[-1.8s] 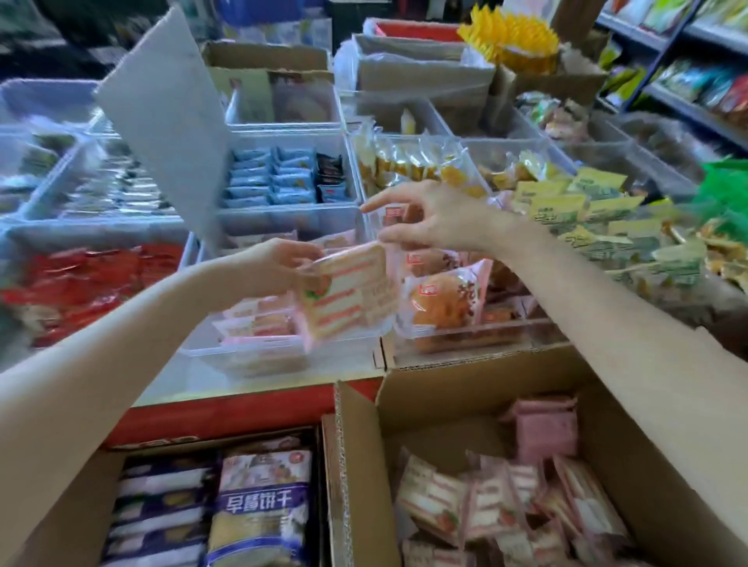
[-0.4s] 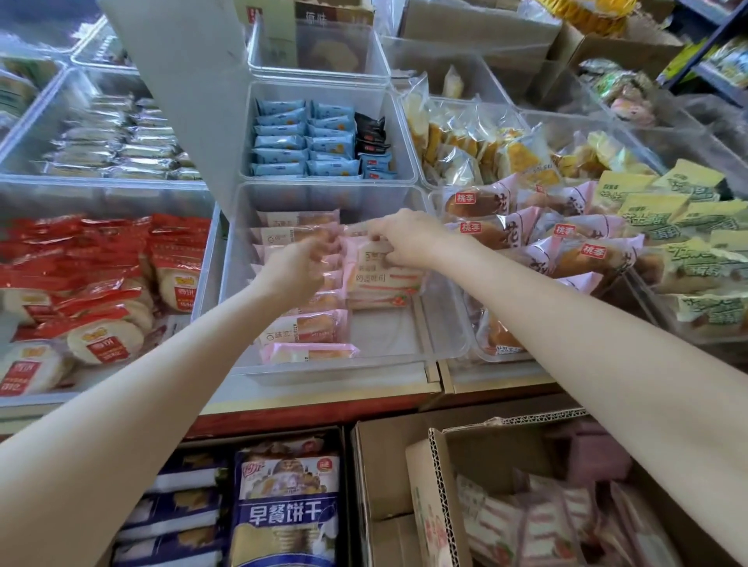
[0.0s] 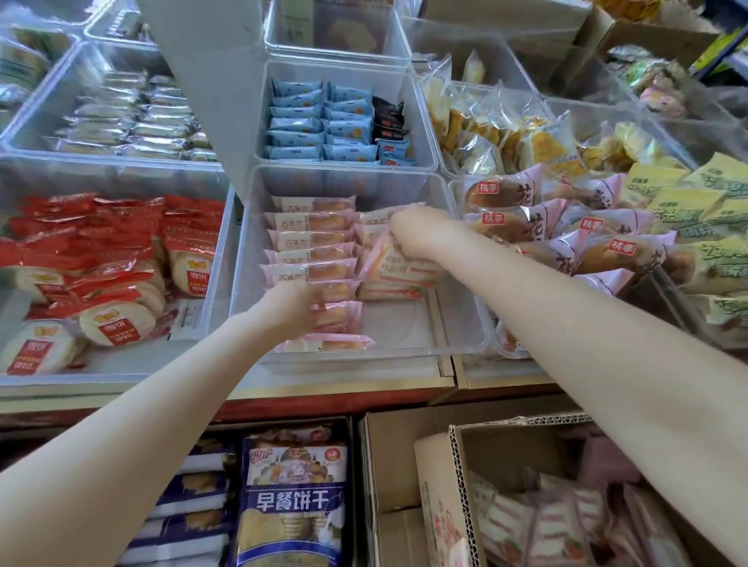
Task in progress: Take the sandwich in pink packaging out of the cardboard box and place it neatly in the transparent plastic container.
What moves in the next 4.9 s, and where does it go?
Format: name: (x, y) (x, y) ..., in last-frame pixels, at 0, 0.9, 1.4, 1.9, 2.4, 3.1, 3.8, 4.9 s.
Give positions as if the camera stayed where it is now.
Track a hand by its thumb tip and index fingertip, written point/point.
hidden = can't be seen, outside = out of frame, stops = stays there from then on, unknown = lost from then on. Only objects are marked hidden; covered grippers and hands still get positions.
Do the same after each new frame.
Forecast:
pink-wrapped sandwich: (608, 459) (608, 459) (602, 458) (575, 406) (523, 306) (410, 209) (389, 312) (390, 294)
left hand: (319, 308)/(324, 299) (698, 449)/(703, 451) (597, 477)/(595, 474) (612, 495)/(585, 483) (505, 366)/(498, 330) (394, 264)/(388, 234) (352, 313)/(353, 294) (619, 475)/(623, 463)
right hand: (413, 235)/(403, 231) (709, 466)/(707, 478) (640, 478)/(610, 424) unknown

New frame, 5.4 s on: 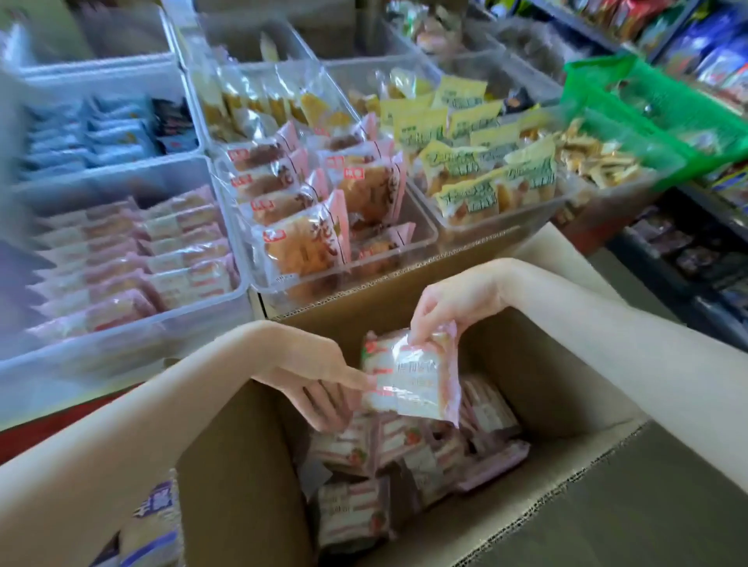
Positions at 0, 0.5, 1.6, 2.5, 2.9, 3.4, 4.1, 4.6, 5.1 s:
pink-wrapped sandwich: (411, 374) (160, 183) (188, 303) (191, 290) stops
pink-wrapped sandwich: (345, 444) (345, 444) (345, 444) (345, 444) (338, 443) (355, 388) (179, 284) (188, 280) (168, 311)
left hand: (384, 383)/(361, 406) (162, 249)/(176, 244) (95, 312)/(119, 313) (383, 351)/(393, 352) (317, 395)/(324, 401) (331, 398)/(321, 384) (154, 284)/(150, 261) (146, 325)/(162, 315) (135, 326)/(131, 324)

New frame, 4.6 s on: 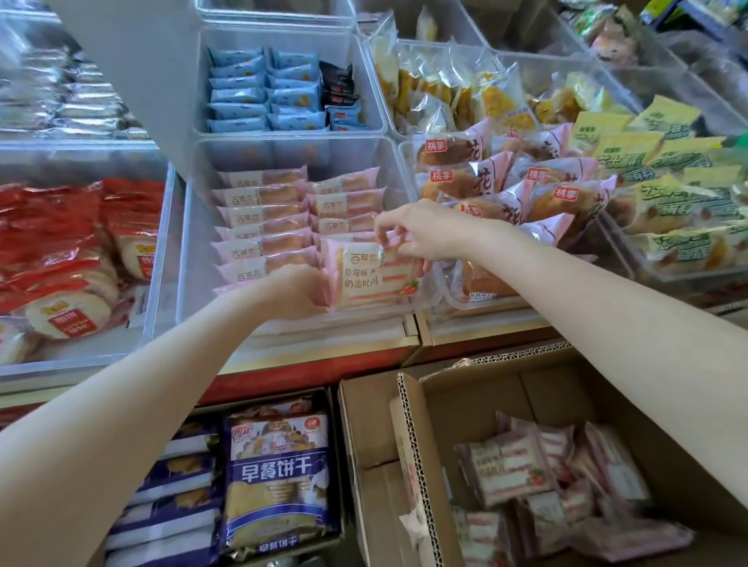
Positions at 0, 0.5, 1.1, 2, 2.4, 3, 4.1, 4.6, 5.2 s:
pink-wrapped sandwich: (374, 272) (345, 299) (348, 301) (363, 298) stops
pink-wrapped sandwich: (507, 468) (507, 468) (507, 468) (507, 468) (500, 476) (474, 325) (252, 149) (241, 140) (241, 140)
pink-wrapped sandwich: (549, 443) (549, 443) (549, 443) (549, 443) (549, 443) (549, 443) (549, 443) (549, 443) (531, 461)
left hand: (321, 308)/(333, 300) (308, 307)/(301, 303) (315, 266)/(313, 265) (565, 447)/(573, 448) (509, 449)/(501, 436) (470, 324)/(444, 317) (223, 262)/(236, 235) (543, 343)/(543, 355) (522, 434)/(520, 427)
right hand: (401, 241)/(383, 245) (375, 289)/(363, 290) (378, 283)/(376, 293) (539, 459)/(531, 446) (548, 478)/(512, 443) (527, 323)/(499, 308) (283, 142)/(274, 115) (614, 328)/(602, 345) (546, 457)/(531, 437)

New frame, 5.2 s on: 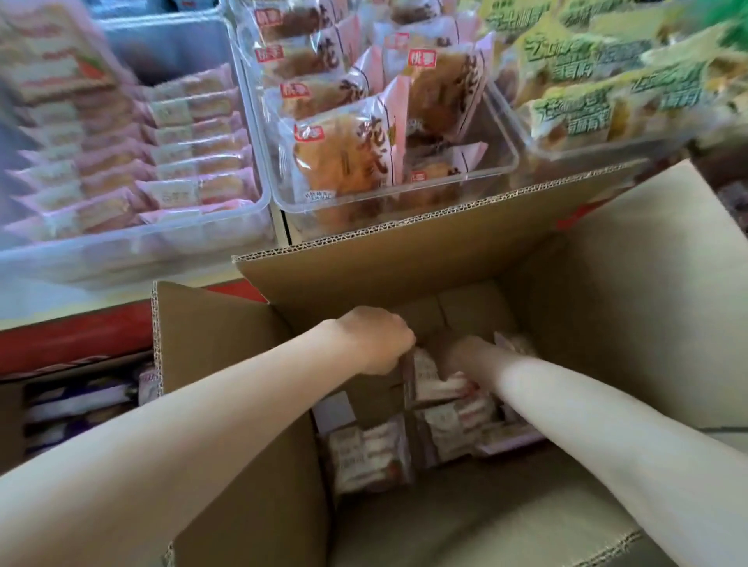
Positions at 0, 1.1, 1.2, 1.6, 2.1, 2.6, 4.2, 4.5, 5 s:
pink-wrapped sandwich: (437, 378) (340, 274) (256, 176) (44, 23) (46, 77) (43, 63) stops
pink-wrapped sandwich: (483, 380) (483, 380) (483, 380) (483, 380) (483, 380) (483, 380) (228, 306) (40, 119) outside
left hand: (392, 348)/(399, 342) (264, 282)/(261, 287) (140, 171)/(134, 183) outside (4, 167)/(29, 140) (217, 169)/(259, 171) (238, 221)/(224, 221) outside outside
right hand: (442, 371)/(436, 354) (324, 229)/(342, 231) (225, 90)/(236, 109) outside (29, 44)/outside (213, 107)/(221, 141) (140, 155)/(148, 177) outside/(72, 56) (9, 97)/outside

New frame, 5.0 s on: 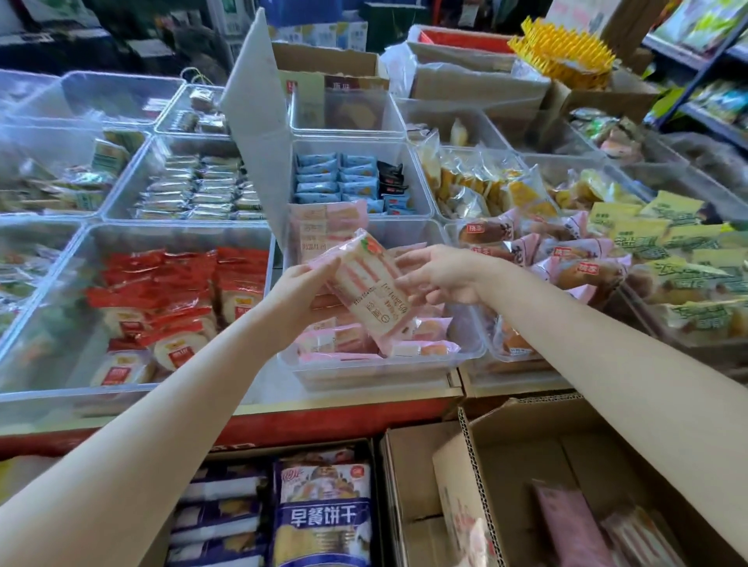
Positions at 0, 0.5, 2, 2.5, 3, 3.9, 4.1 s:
pink-wrapped sandwich: (369, 286) (338, 248) (330, 255) stops
pink-wrapped sandwich: (570, 524) (570, 524) (570, 524) (568, 529) (644, 515) (324, 227) (327, 227)
left hand: (342, 260)/(357, 270) (341, 273)/(338, 276) (695, 518)/(692, 527) (553, 501)/(547, 497) (643, 524)/(627, 484) (302, 241)/(310, 248) (316, 256)/(319, 257)
right hand: (395, 285)/(384, 268) (358, 267)/(354, 260) (676, 533)/(676, 542) (587, 554)/(554, 546) (676, 457)/(653, 467) (393, 249)/(405, 252) (351, 254)/(352, 247)

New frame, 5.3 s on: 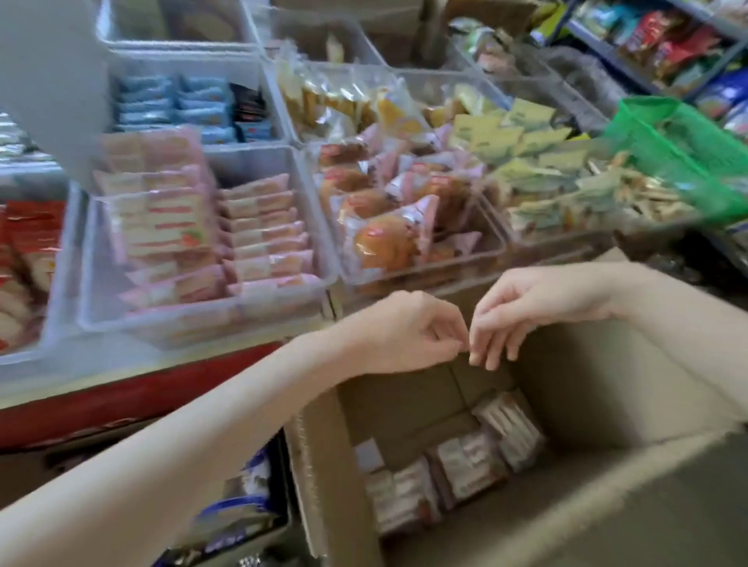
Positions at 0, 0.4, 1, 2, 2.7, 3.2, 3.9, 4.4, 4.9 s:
pink-wrapped sandwich: (510, 429) (510, 429) (511, 426) (173, 223) (144, 240) (159, 236) stops
pink-wrapped sandwich: (469, 464) (469, 464) (469, 464) (469, 464) (469, 464) (469, 464) (469, 466) (476, 456) (428, 315)
left hand: (455, 340)/(470, 344) (464, 376)/(465, 382) (486, 383)/(470, 360) (152, 213)/(148, 210) (48, 234)/(74, 215) (325, 309)/(342, 316) (424, 413)/(425, 414) (438, 419)/(434, 395) (404, 284)/(390, 298)
right hand: (474, 331)/(471, 352) (495, 376)/(481, 374) (515, 402)/(496, 400) (198, 177)/(206, 157) (174, 230)/(180, 228) (355, 270)/(347, 284) (485, 464)/(472, 452) (469, 445)/(455, 437) (440, 295)/(425, 284)

